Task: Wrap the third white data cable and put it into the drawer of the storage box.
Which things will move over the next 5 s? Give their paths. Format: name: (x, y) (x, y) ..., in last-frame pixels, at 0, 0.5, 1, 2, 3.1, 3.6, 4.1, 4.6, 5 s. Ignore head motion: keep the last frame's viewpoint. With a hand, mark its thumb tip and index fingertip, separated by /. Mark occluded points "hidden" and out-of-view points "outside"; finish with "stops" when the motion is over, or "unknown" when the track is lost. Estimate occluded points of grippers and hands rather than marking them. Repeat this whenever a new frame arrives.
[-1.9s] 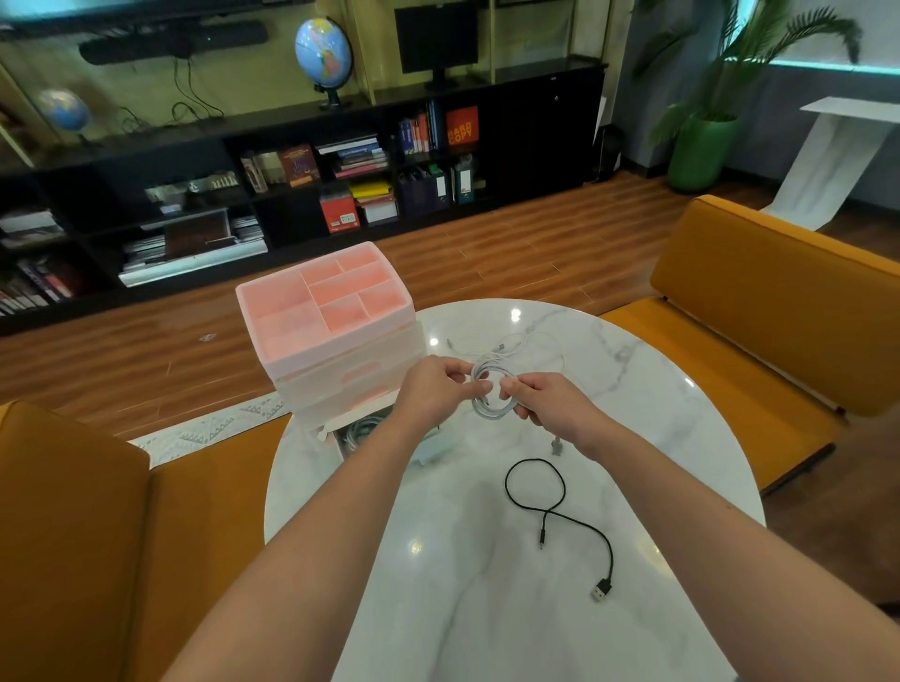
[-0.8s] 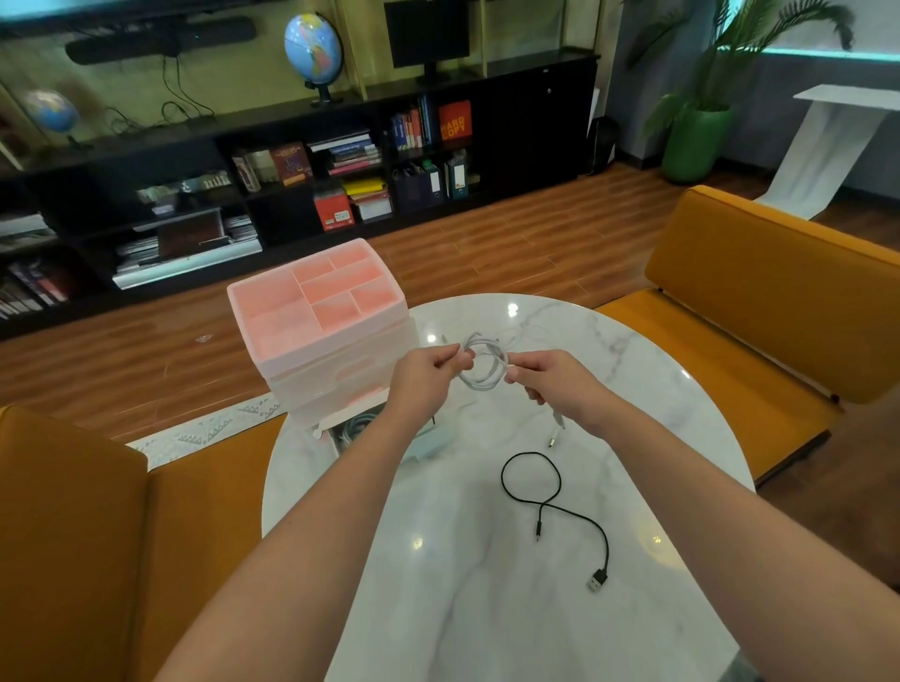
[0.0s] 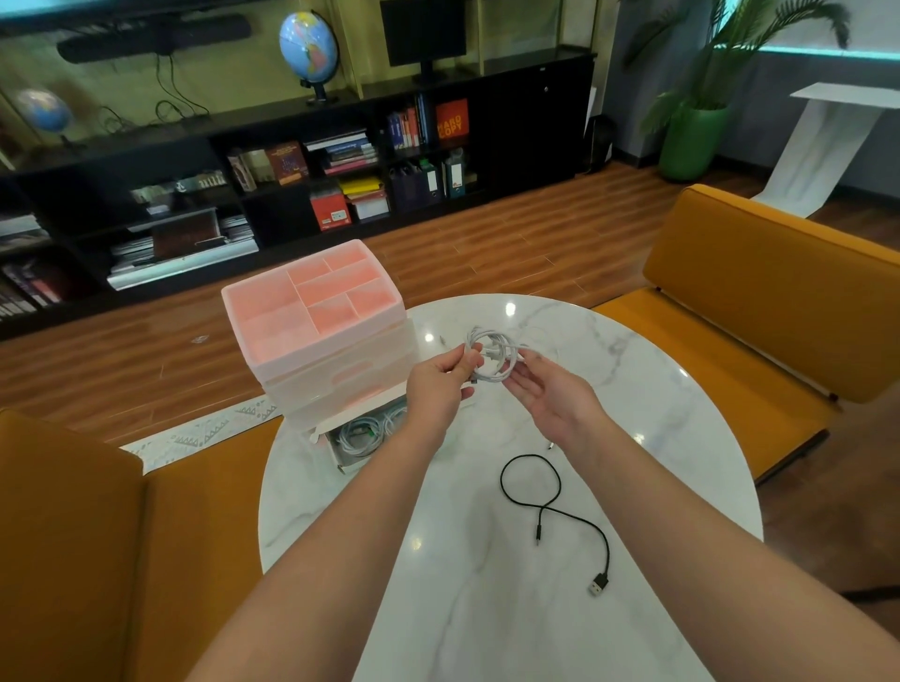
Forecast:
coiled white data cable: (494, 354) (503, 353) (507, 349) (494, 355) (487, 379) (488, 377) (490, 377) (485, 369) (487, 367)
left hand: (476, 348)/(479, 350) (484, 346)/(486, 345) (490, 342)/(490, 340) (478, 341)/(479, 342) (478, 354)/(477, 364) (480, 340)/(483, 367) (509, 396)/(481, 391) (468, 337)/(476, 352) (464, 336)/(473, 349)
right hand: (524, 356)/(510, 352) (524, 357)/(507, 350) (509, 348)/(503, 351) (502, 412)/(496, 386) (499, 363)/(506, 374) (505, 369)/(494, 388) (506, 360)/(506, 377) (507, 362)/(492, 367) (508, 372)/(503, 375)

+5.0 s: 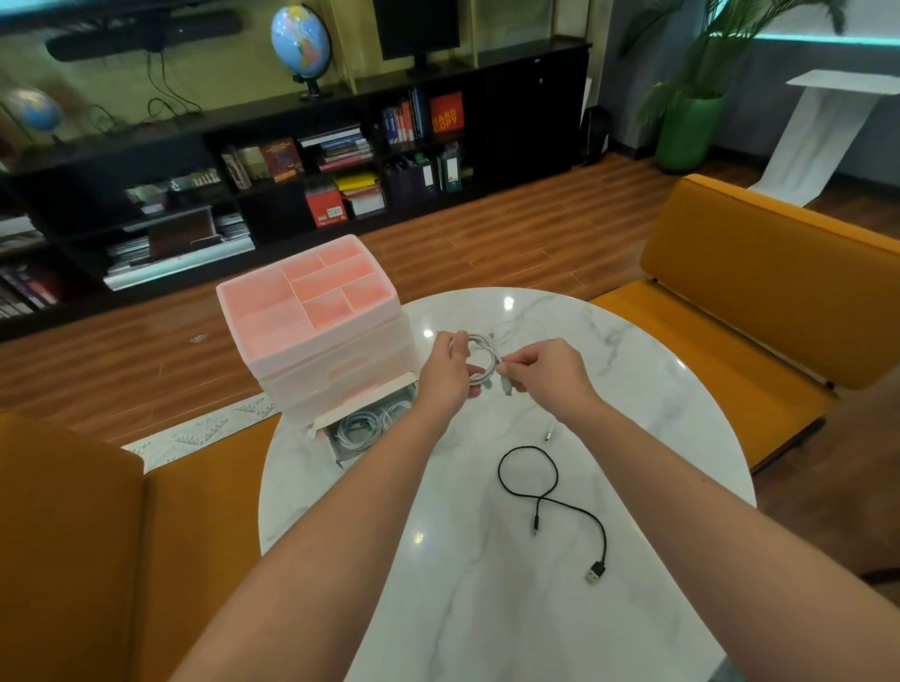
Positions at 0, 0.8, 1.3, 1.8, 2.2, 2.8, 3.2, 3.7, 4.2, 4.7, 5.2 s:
coiled white data cable: (482, 360) (487, 359) (487, 364) (479, 372) (437, 408) (401, 419) (398, 412) stops
left hand: (459, 329)/(468, 342) (469, 332)/(479, 341) (471, 338)/(477, 348) (480, 386)/(479, 377) (428, 416)/(421, 408) (395, 413)/(381, 420) (394, 408)/(381, 429) (393, 418)/(373, 425) (381, 424)/(372, 426) (380, 423)/(372, 416) (381, 422)/(375, 406)
right hand: (502, 364)/(498, 367) (494, 357)/(491, 362) (497, 367)/(497, 369) (487, 383)/(498, 380) (448, 422)/(446, 421) (405, 405)/(415, 408) (424, 401)/(413, 406) (417, 401)/(414, 401) (419, 399)/(408, 400) (411, 414)/(399, 417) (411, 410)/(402, 414)

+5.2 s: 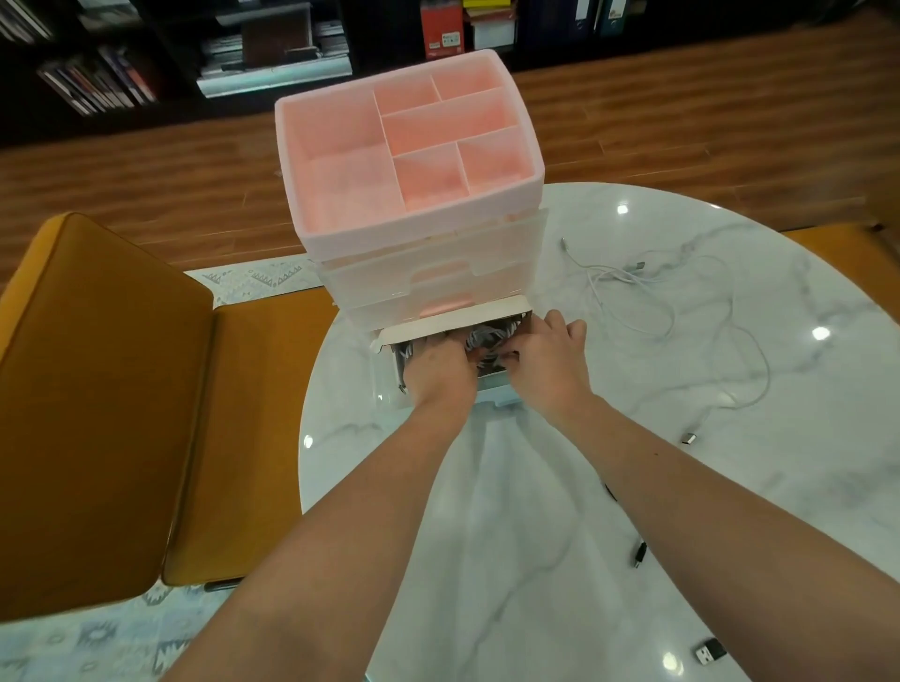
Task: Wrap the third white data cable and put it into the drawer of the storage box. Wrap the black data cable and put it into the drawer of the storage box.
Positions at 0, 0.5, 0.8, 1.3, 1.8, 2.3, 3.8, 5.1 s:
black data cable: (619, 506) (619, 506) (619, 506) (646, 509) (653, 519) (664, 515) (690, 387) (699, 379)
left hand: (465, 350)/(462, 325) (480, 345)/(459, 327) (539, 366)/(532, 362) (644, 515)/(641, 502) (664, 520)/(648, 505) (693, 462)/(698, 504) (668, 385)/(697, 401) (700, 370)/(712, 411)
right hand: (509, 347)/(494, 347) (521, 353)/(514, 350) (590, 394)/(576, 387) (692, 525)/(665, 505) (708, 521)/(691, 496) (734, 480)/(715, 474) (746, 415)/(719, 438) (766, 401)/(751, 423)

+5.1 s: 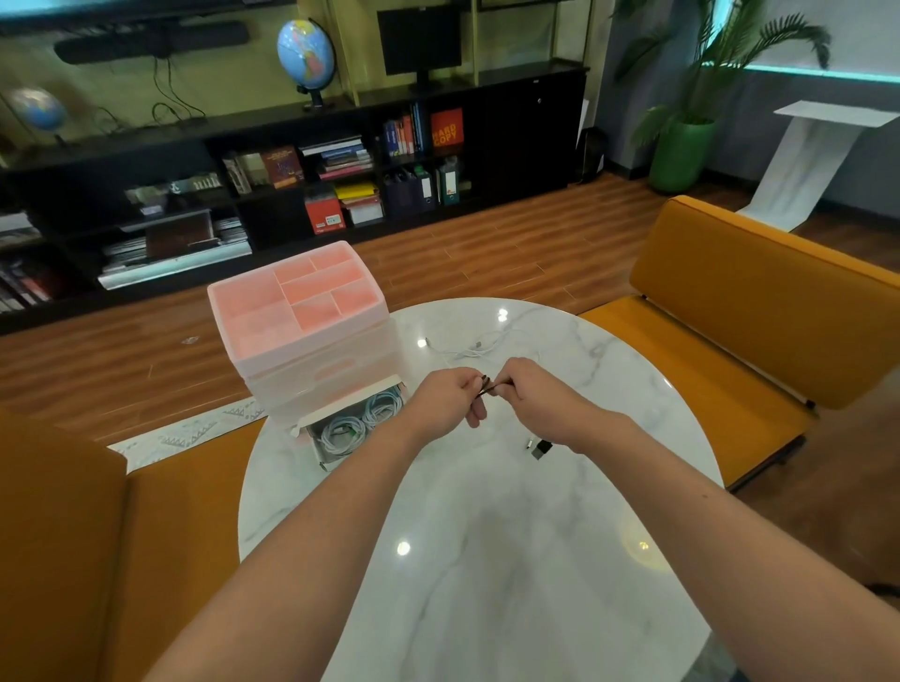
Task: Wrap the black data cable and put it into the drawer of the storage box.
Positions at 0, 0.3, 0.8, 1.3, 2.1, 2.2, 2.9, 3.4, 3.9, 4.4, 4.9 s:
left hand: (475, 378)/(489, 399) (478, 383)/(485, 402) (479, 377)/(480, 393) (480, 375)/(495, 386) (482, 380)/(508, 379) (485, 384)/(507, 382) (498, 378)/(490, 375) (491, 385)/(497, 387) (487, 382)/(485, 382) (467, 374)/(468, 366) (485, 385)/(487, 372)
right hand: (500, 381)/(500, 396) (508, 374)/(504, 381) (492, 375)/(491, 395) (497, 371)/(488, 389) (506, 367)/(504, 382) (507, 366)/(505, 381) (503, 366)/(503, 381) (512, 375)/(509, 391) (503, 372)/(503, 388) (522, 385)/(523, 390) (515, 380)/(504, 382)

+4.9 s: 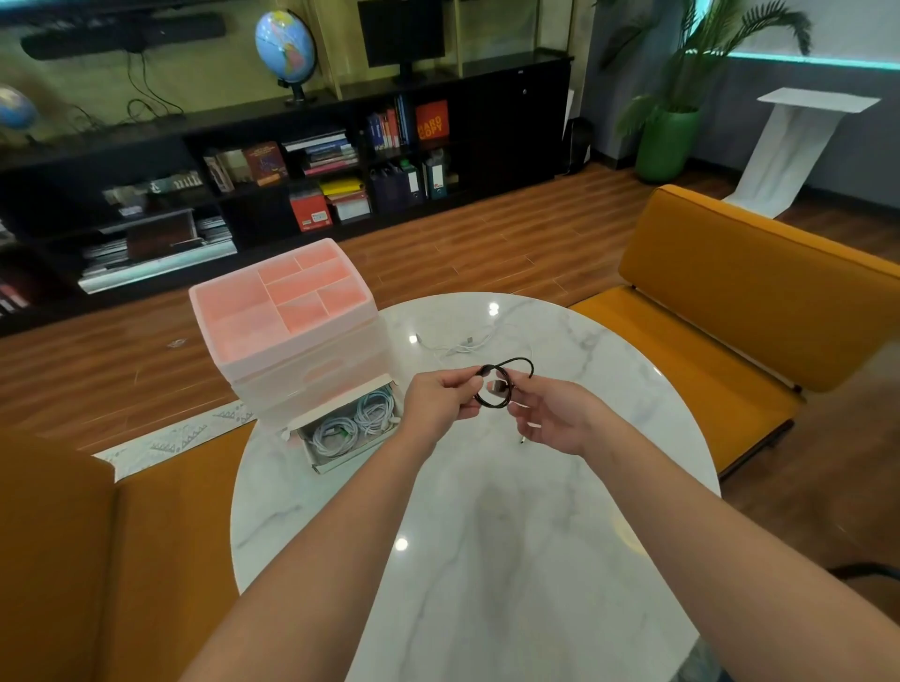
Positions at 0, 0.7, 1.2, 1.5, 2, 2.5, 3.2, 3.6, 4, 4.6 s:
black data cable: (496, 384) (475, 364) (488, 367) (490, 367) (483, 358) (486, 357) (495, 349) (489, 358) (483, 363) (468, 378)
left hand: (477, 382)/(479, 369) (452, 351)/(453, 344) (477, 366)/(474, 365) (480, 379)/(478, 372) (485, 377)/(480, 368) (488, 373)/(478, 361) (481, 357)/(497, 356) (473, 370)/(485, 366) (467, 372)/(477, 369) (480, 385)/(483, 376)
right hand: (508, 376)/(496, 378) (502, 421)/(488, 405) (507, 404)/(501, 396) (512, 387)/(508, 382) (502, 367)/(495, 362) (491, 360)/(492, 357) (501, 347)/(496, 347) (490, 376)/(493, 359) (486, 383)/(491, 380) (482, 386)/(484, 370)

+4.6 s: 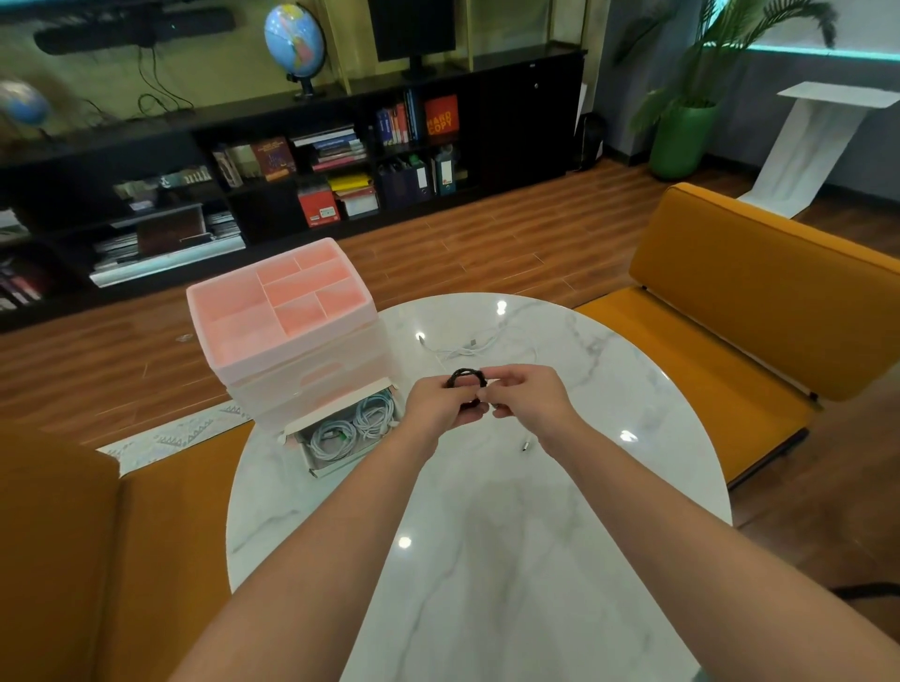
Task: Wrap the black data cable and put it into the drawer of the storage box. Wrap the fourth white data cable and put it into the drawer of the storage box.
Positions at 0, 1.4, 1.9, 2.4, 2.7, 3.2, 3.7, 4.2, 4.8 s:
black data cable: (467, 387) (435, 430) (383, 450) (353, 446) (349, 432) (351, 427) stops
left hand: (479, 393)/(483, 385) (436, 416)/(438, 407) (378, 433)/(376, 426) (339, 436)/(333, 434) (336, 446)/(322, 431) (339, 435)/(332, 420) (352, 430)/(347, 420) (474, 421)/(474, 426) (526, 438)/(527, 432)
right hand: (481, 395)/(483, 379) (446, 415)/(457, 398) (383, 437)/(395, 440) (355, 429)/(360, 437) (363, 419)/(361, 428) (365, 413)/(363, 412) (388, 411)/(384, 407) (526, 412)/(512, 411) (577, 442)/(552, 419)

